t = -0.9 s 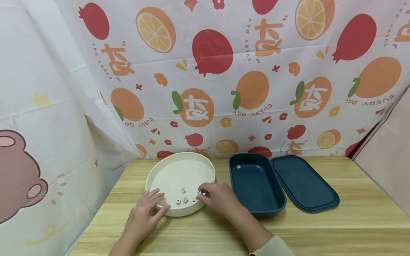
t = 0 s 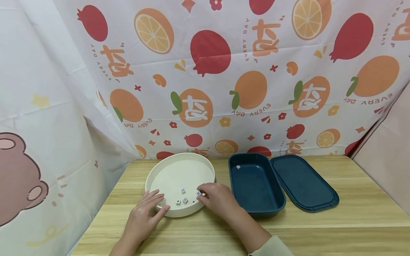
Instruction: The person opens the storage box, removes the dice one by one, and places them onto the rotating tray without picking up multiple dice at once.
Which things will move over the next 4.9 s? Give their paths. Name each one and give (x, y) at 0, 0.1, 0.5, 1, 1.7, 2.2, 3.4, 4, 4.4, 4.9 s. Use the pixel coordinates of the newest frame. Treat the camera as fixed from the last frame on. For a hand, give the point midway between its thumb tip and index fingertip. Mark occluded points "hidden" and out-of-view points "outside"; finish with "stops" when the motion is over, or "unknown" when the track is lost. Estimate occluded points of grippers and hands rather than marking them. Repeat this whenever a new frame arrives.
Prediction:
small white die: (238, 167) (238, 167) (238, 167) (238, 167) (238, 167) hidden hidden hidden hidden (229, 161)
right hand: (185, 195) (185, 195) (185, 194) (185, 194) (195, 182) (223, 163) (228, 171) (232, 175) (232, 175) (222, 168)

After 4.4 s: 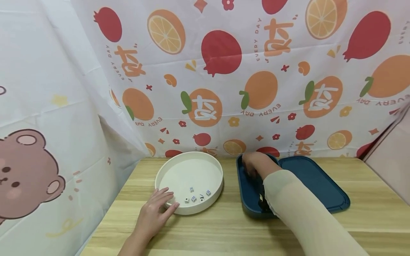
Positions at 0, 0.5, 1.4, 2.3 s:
small white die: hidden (238, 161) (205, 178) (200, 190)
right hand: (240, 175) (231, 168) (192, 181) (187, 192)

